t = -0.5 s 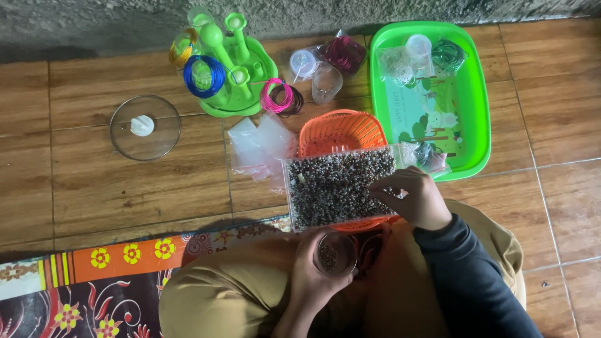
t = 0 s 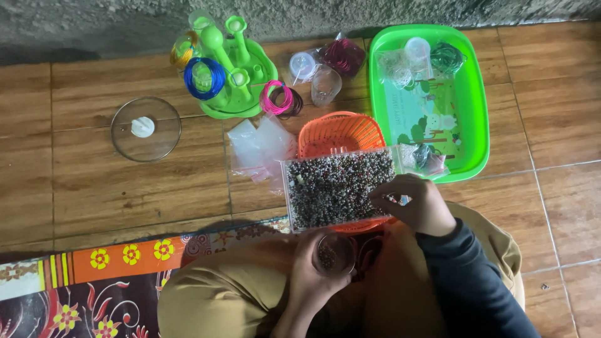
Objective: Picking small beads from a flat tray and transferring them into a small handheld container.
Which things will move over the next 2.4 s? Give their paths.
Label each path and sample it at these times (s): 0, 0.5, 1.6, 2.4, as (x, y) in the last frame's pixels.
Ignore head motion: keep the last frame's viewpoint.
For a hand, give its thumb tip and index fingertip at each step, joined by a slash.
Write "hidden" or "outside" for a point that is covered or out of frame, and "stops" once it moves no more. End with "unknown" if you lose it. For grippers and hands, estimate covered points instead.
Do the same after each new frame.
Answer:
right hand: (377, 205)/(375, 196) (369, 205)/(366, 198) (377, 222)/(374, 215) (376, 218)/(368, 210)

